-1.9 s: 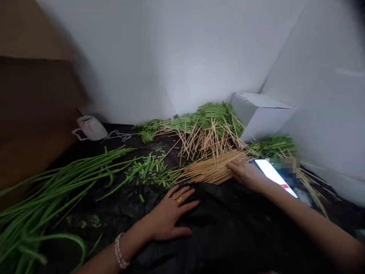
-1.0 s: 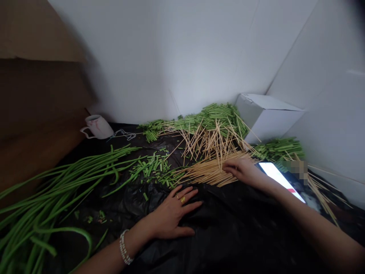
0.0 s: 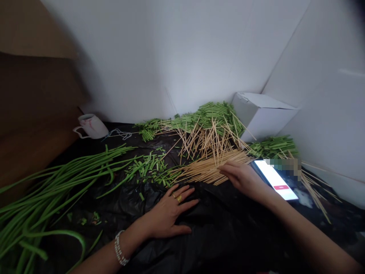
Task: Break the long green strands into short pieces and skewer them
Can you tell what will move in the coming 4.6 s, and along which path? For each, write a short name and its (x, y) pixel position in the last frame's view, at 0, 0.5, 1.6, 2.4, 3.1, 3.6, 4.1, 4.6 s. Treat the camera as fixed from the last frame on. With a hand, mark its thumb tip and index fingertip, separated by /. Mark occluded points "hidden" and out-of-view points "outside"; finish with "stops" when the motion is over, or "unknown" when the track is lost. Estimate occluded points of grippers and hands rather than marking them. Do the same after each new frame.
right hand: (223, 172)/(219, 173) (226, 175)/(225, 178) (222, 174)/(220, 177) (223, 175)/(221, 178) (229, 174)/(226, 177) (237, 169)/(233, 171) (227, 169)/(227, 173) (230, 169)/(230, 172)

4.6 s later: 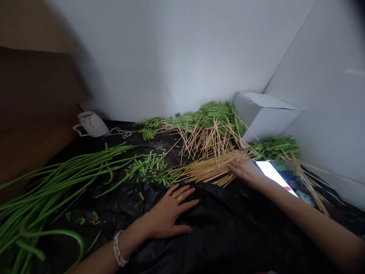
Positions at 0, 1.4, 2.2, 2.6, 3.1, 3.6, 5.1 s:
right hand: (231, 169)/(232, 172) (225, 175)/(224, 178) (219, 176)/(218, 179) (219, 176)/(218, 179) (217, 180)/(214, 182) (185, 178)/(181, 176) (182, 180)/(174, 174)

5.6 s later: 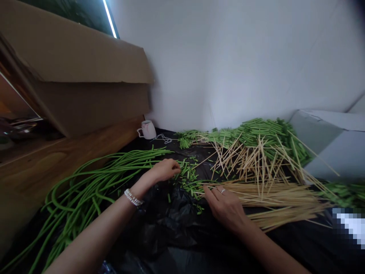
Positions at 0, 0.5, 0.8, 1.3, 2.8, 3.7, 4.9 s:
short green stem piece: hidden (184, 166) (198, 166) (202, 174) (203, 175) (199, 171) (211, 181)
left hand: (181, 170)/(181, 172) (185, 169)/(184, 170) (196, 171)/(197, 168) (202, 177)/(203, 173) (202, 178)/(201, 174) (200, 174)/(198, 173) (181, 177)/(177, 176)
right hand: (208, 195)/(203, 186) (217, 192)/(208, 185) (225, 189)/(213, 179) (225, 189)/(213, 179) (223, 190)/(213, 181) (222, 192)/(213, 184) (219, 189)/(213, 182)

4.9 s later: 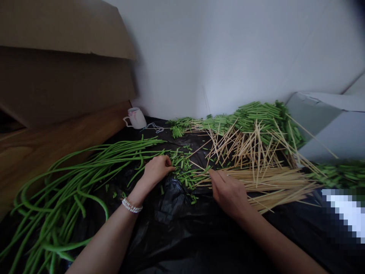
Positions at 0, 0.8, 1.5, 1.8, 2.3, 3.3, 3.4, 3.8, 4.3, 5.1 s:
thin bamboo skewer: (207, 171) (206, 171) (207, 170) (206, 170) (206, 171) (206, 173) (206, 173) (202, 175) (210, 164) (210, 166)
short green stem piece: (206, 170) (205, 170) (206, 169) (206, 169) (206, 170) (205, 173) (205, 173) (203, 171) (211, 164) (210, 166)
short green stem piece: (173, 168) (186, 157) (188, 158) (188, 158) (189, 160) (191, 163) (191, 163) (200, 170) (208, 163) (207, 166)
left hand: (174, 168)/(170, 167) (186, 160)/(185, 158) (189, 162)/(190, 160) (189, 162)/(190, 160) (190, 163)/(188, 162) (193, 166)/(191, 166) (194, 167)/(192, 168) (204, 179)/(200, 177) (189, 158)/(188, 165) (200, 181)/(198, 181)
right hand: (215, 179)/(208, 172) (215, 178)/(208, 170) (217, 179)/(209, 169) (217, 179)/(208, 169) (217, 180)/(208, 170) (216, 182)/(208, 172) (216, 182)/(207, 172) (210, 182)/(204, 173) (221, 175)/(213, 166) (220, 175)/(213, 167)

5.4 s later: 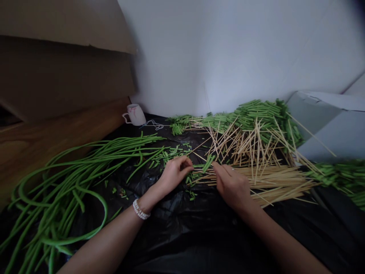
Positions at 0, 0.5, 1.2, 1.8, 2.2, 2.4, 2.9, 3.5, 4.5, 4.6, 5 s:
thin bamboo skewer: (209, 162) (210, 162) (208, 169) (204, 172) (204, 172) (205, 167) (204, 164) (205, 165) (203, 168) (202, 169) (211, 159)
short green stem piece: (209, 162) (210, 162) (205, 168) (203, 172) (203, 171) (204, 167) (203, 164) (204, 165) (201, 168) (201, 168) (211, 159)
short green stem piece: (207, 161) (208, 161) (203, 166) (201, 172) (201, 170) (201, 167) (201, 163) (202, 163) (199, 167) (198, 167) (208, 158)
short green stem piece: hidden hidden hidden hidden (185, 156) (182, 152) (185, 151) (186, 153) (195, 162) (196, 164) (206, 157)
left hand: (194, 169)/(192, 168) (189, 163)/(191, 157) (192, 160)/(197, 163) (201, 175)/(204, 171) (187, 155)/(189, 154) (184, 154)/(186, 151) (185, 155)/(188, 152) (187, 156)/(189, 154) (195, 165)/(194, 165) (197, 167)/(196, 167) (186, 156)/(186, 158)
right hand: (218, 172)/(212, 163) (218, 171)/(213, 162) (212, 174)/(209, 169) (209, 177)/(206, 171) (208, 175)/(207, 165) (212, 173)/(205, 168) (218, 175)/(208, 164) (219, 175)/(208, 165) (215, 178)/(204, 168) (214, 179)/(204, 169) (221, 170)/(213, 161)

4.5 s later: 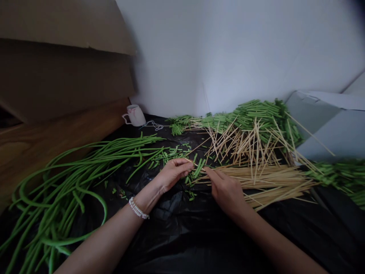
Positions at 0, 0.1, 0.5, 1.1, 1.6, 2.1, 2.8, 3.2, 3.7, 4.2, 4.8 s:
thin bamboo skewer: (202, 168) (202, 169) (210, 160) (209, 161) (208, 161) (207, 163) (206, 164) (206, 164) (204, 166) stops
short green stem piece: (200, 168) (200, 168) (210, 160) (208, 161) (208, 161) (207, 162) (206, 163) (206, 163) (203, 165) stops
short green stem piece: (198, 167) (198, 168) (208, 158) (206, 160) (206, 160) (205, 161) (204, 162) (203, 162) (201, 165) stops
short green stem piece: (194, 162) (195, 164) (205, 157) (205, 158) (204, 158) (203, 159) (202, 161) (202, 161) (199, 163) stops
short green stem piece: hidden hidden hidden hidden hidden hidden hidden (174, 161) (182, 152) (187, 154) (185, 156)
left hand: (194, 165)/(193, 165) (196, 167)/(195, 168) (186, 156)/(185, 158) (193, 171)/(193, 173) (173, 159)/(176, 150) (174, 158)/(177, 151) (172, 154)/(175, 155) (175, 160)/(176, 160) (182, 157)/(182, 154) (186, 160)/(186, 158) (185, 159)/(185, 156)
right hand: (214, 178)/(204, 168) (214, 179)/(203, 169) (220, 170)/(212, 161) (218, 170)/(212, 162) (217, 171)/(211, 163) (217, 172)/(210, 164) (217, 172)/(209, 165) (216, 172)/(209, 165) (216, 175)/(207, 166) stops

